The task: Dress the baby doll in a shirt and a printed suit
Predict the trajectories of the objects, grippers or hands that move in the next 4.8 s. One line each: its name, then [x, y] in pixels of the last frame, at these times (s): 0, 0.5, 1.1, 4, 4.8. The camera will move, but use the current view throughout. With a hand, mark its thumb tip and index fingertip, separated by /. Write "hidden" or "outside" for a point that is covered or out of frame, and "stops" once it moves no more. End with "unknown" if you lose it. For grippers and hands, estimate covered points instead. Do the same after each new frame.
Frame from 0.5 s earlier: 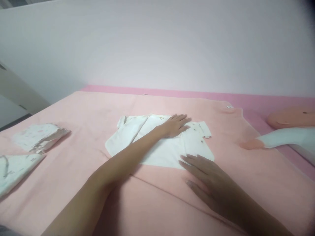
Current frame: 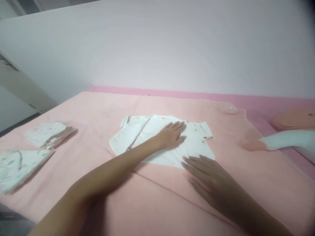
white printed baby shirt: [160, 136] [161, 147] [161, 142] [161, 147] [161, 147]
baby doll with white body: [303, 142] [303, 142] [303, 142] [200, 143] [194, 137]
left hand: [187, 138]/[188, 127] [181, 133]/[188, 125] [151, 127]/[151, 117] [169, 124]/[162, 117] [157, 131]/[152, 124]
right hand: [195, 177]/[184, 166] [193, 178]/[184, 167] [172, 131]/[173, 119] unknown

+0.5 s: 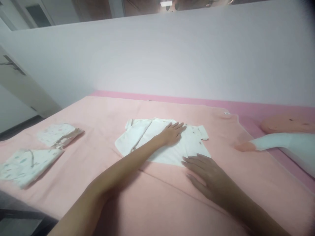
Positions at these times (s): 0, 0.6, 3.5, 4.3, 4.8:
baby doll with white body: [300, 147] [300, 147] [197, 143] [192, 138] [191, 139]
left hand: [181, 135]/[186, 127] [153, 129]/[153, 120] [170, 126]/[164, 120] [158, 133]/[154, 127] [150, 133]/[145, 126]
right hand: [191, 174]/[183, 164] [172, 133]/[173, 122] unknown

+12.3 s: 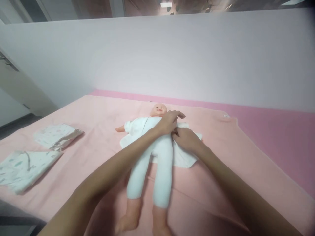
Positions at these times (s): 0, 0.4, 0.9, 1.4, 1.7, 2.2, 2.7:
white printed baby shirt: [178, 151] [178, 143] [181, 142] stops
left hand: [174, 121]/[185, 118] [135, 121]/[135, 119] [135, 125]/[134, 124] [131, 119]/[127, 125] [127, 120]/[126, 121] [129, 139]/[122, 142] [131, 154]/[133, 149]
right hand: [174, 133]/[176, 139] [193, 131]/[195, 128] [189, 130]/[191, 130] [202, 131]/[202, 134] [207, 136]/[209, 134] [197, 157]/[209, 163] [194, 165]/[192, 156]

